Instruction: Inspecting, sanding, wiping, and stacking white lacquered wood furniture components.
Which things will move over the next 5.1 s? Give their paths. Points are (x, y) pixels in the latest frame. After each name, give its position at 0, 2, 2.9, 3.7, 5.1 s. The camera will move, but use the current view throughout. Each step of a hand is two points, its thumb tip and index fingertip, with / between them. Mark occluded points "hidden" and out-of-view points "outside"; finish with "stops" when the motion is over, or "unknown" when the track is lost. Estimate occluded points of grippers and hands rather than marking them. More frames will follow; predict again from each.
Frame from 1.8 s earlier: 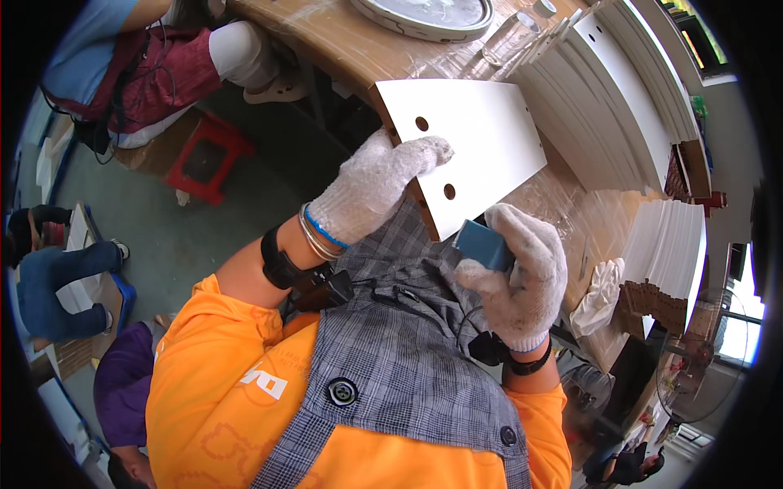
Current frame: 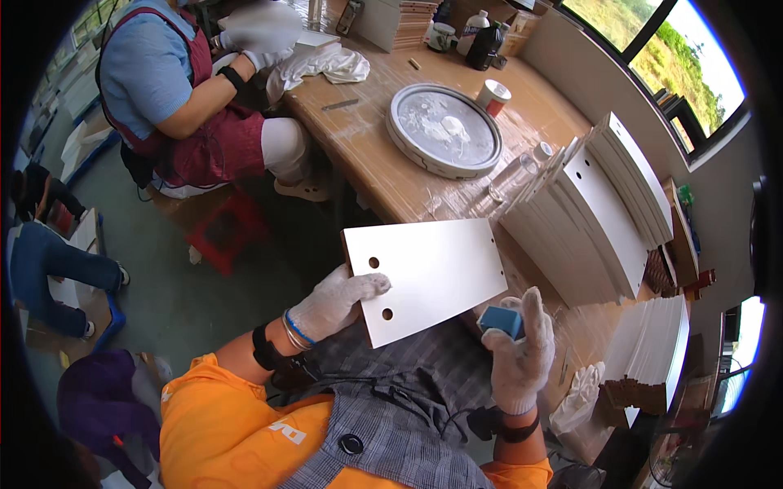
white drilled wood panel: (428, 275) (649, 343) (636, 421) (625, 411) hidden
white drilled wood panel: (608, 214) (608, 214) (608, 214) (608, 214) (604, 230)
blue sanding block: (502, 322) (470, 157) stops
left hand: (383, 284)/(399, 261) (541, 431)/(573, 429) (499, 363)/(529, 356) (501, 363)/(531, 354) (573, 192)/(559, 194)
right hand: (483, 335)/(516, 294) (627, 424)/(628, 404) (636, 440)/(636, 433) (632, 418)/(621, 429) (642, 304)/(626, 310)

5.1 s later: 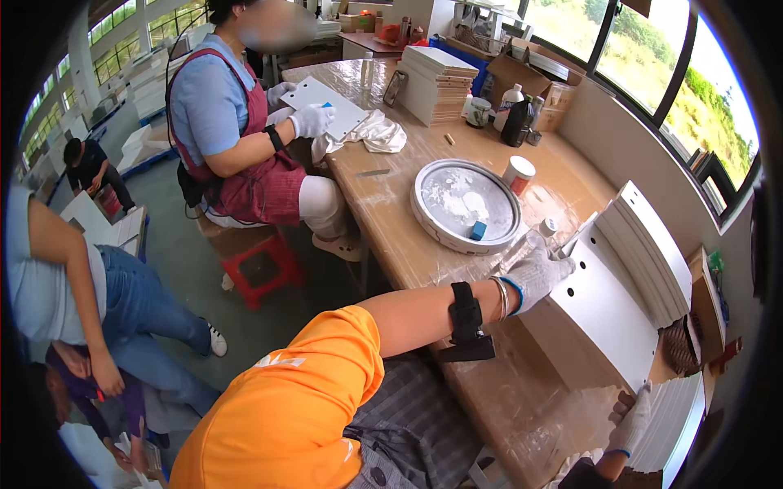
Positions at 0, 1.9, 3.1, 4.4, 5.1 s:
white drilled wood panel: (608, 306) (469, 400) (470, 393) (451, 401) (469, 395)
white wiping cloth: (577, 466) (511, 387) (410, 465) (483, 369) (412, 384)
left hand: (573, 266)/(562, 269) (426, 355)/(446, 369) (430, 352)/(438, 354) (406, 378)/(415, 371) (403, 336)/(431, 365)
right hand: (649, 384)/(632, 390) (499, 386)/(523, 376) (416, 472)/(414, 450) (486, 396)/(499, 375) (409, 412)/(409, 382)

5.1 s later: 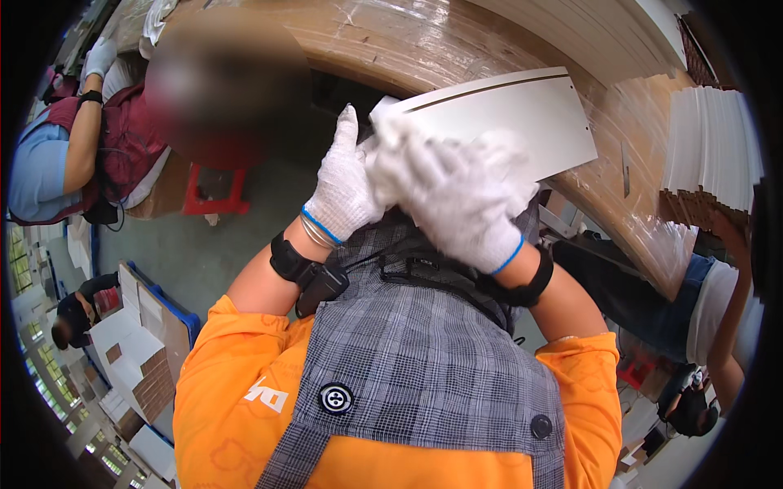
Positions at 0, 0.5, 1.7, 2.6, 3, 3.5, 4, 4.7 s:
white drilled wood panel: (489, 132) (488, 139) (476, 132) (697, 152) (732, 178) (713, 168) (718, 159) (718, 159)
white drilled wood panel: hidden hidden outside outside outside outside outside (581, 68)
white wiping cloth: (410, 156) (471, 269) (624, 173) (630, 172) stops
left hand: (351, 108)/(416, 118) (385, 118)/(415, 110) (376, 129)/(392, 118) (654, 213)/(652, 206) (618, 189)/(609, 176) outside outside (503, 30)/(511, 43)
right hand: (432, 193)/(403, 156) (480, 278)/(468, 238) (629, 159)/(642, 140) (623, 240)/(638, 229) (726, 243)/(725, 238) (716, 224)/(706, 232) (683, 79)/(671, 79) (684, 156)/(676, 137)

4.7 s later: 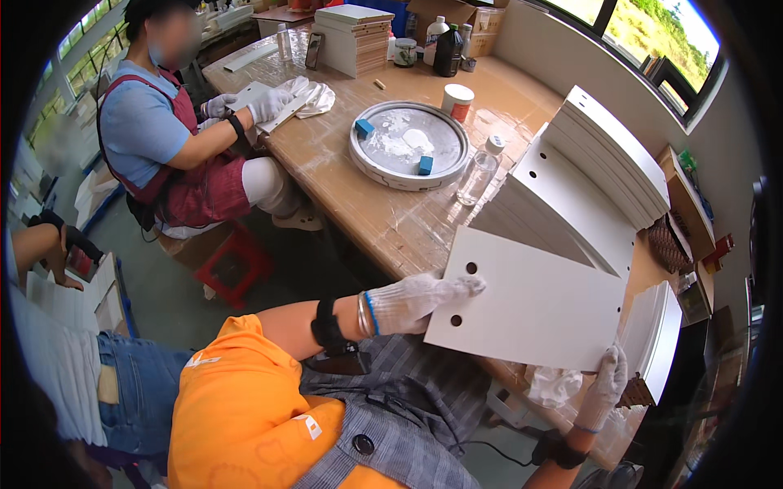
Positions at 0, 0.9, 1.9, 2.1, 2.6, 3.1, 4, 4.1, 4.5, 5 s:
white drilled wood panel: (529, 302) (451, 335) (448, 335) (448, 337) (446, 336) (440, 342) (450, 338) (449, 338) (451, 337) (442, 336)
white wiping cloth: (554, 386) (512, 334) (586, 384) stops
thin metal scraper blade: hidden hidden (545, 330) (545, 330) (541, 333) (511, 287) (451, 294) (450, 294) (437, 293) (420, 292)
left hand: (479, 282)/(486, 285) (393, 302)/(418, 308) (378, 321)/(402, 321) (378, 332)/(396, 324) (379, 341)/(398, 332) (386, 361)/(400, 349) (408, 362)/(424, 350) (409, 361)/(426, 349) (402, 363)/(420, 343) (389, 367)/(418, 337)
right hand: (615, 352)/(613, 337) (526, 329)/(539, 312) (563, 340)/(571, 326) (551, 340)/(552, 329) (549, 350)/(556, 347) (513, 308)/(524, 294) (460, 330)/(467, 306) (444, 337)/(447, 310) (416, 346)/(408, 316) (441, 332)/(453, 292)

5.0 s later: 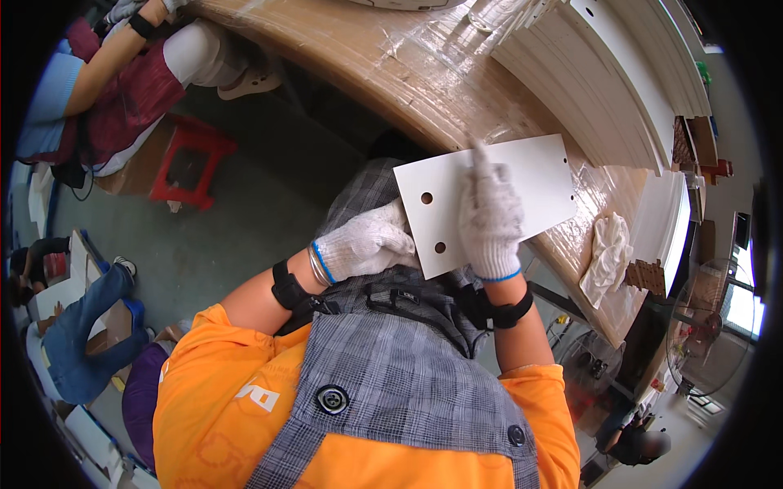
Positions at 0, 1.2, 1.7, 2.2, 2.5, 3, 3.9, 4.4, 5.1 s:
white drilled wood panel: (486, 202) (488, 201) (489, 202) (485, 194) (487, 187) (488, 184) (497, 183) (486, 184) (478, 183)
thin metal scraper blade: (473, 143) hidden hidden (601, 166) (566, 212) (603, 201) (494, 261) (560, 137) (558, 126)
left hand: (414, 247)/(440, 199) (407, 248)/(429, 194) (412, 247)/(436, 201) (420, 208)/(431, 201) (422, 204)/(432, 193) (418, 197)/(427, 185) (428, 171)/(450, 167) (406, 165)/(400, 167) outside
right hand: (468, 190)/(483, 138) (416, 210)/(415, 165) (414, 220)/(403, 177) (595, 170)/(598, 165) (545, 213)/(558, 196) (583, 203)/(593, 189) (467, 266)/(476, 243) (539, 149)/(537, 144) (531, 153)/(529, 150)

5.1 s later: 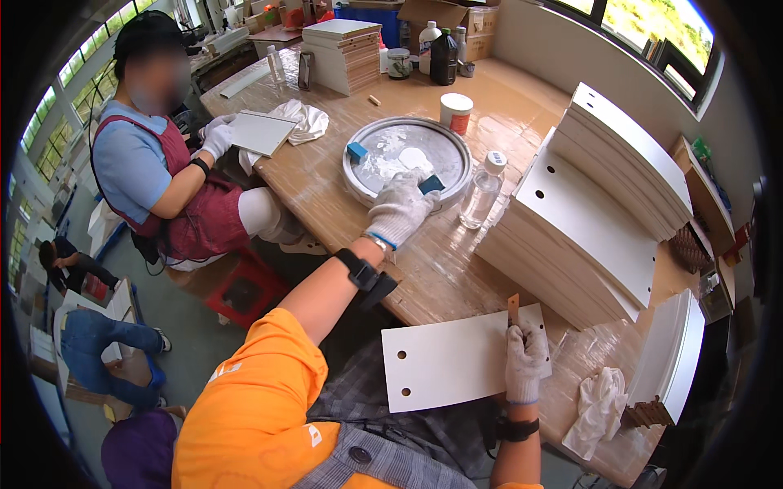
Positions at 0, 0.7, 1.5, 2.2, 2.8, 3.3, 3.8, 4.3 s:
blue sanding block: (431, 186) (357, 301) (371, 325) (372, 325) (375, 329) (369, 311) (383, 243) (395, 185)
left hand: (428, 198)/(412, 178) (354, 310)/(361, 284) (373, 330)/(378, 310) (371, 329)/(385, 312) (370, 329)/(387, 314) (372, 317)/(378, 296) (409, 215)/(399, 178) (417, 303)/(428, 259)

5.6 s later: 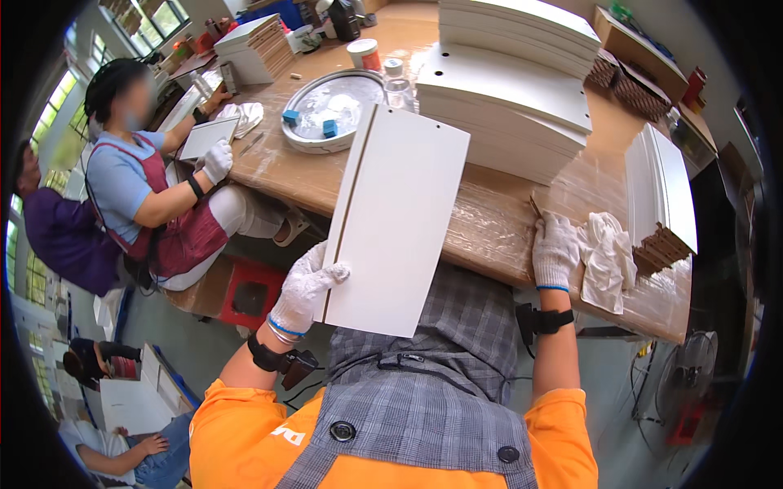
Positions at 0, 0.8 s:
left hand: (344, 267)/(346, 238) (353, 277)/(362, 252)
right hand: (541, 224)/(547, 218) (471, 224)/(475, 190)

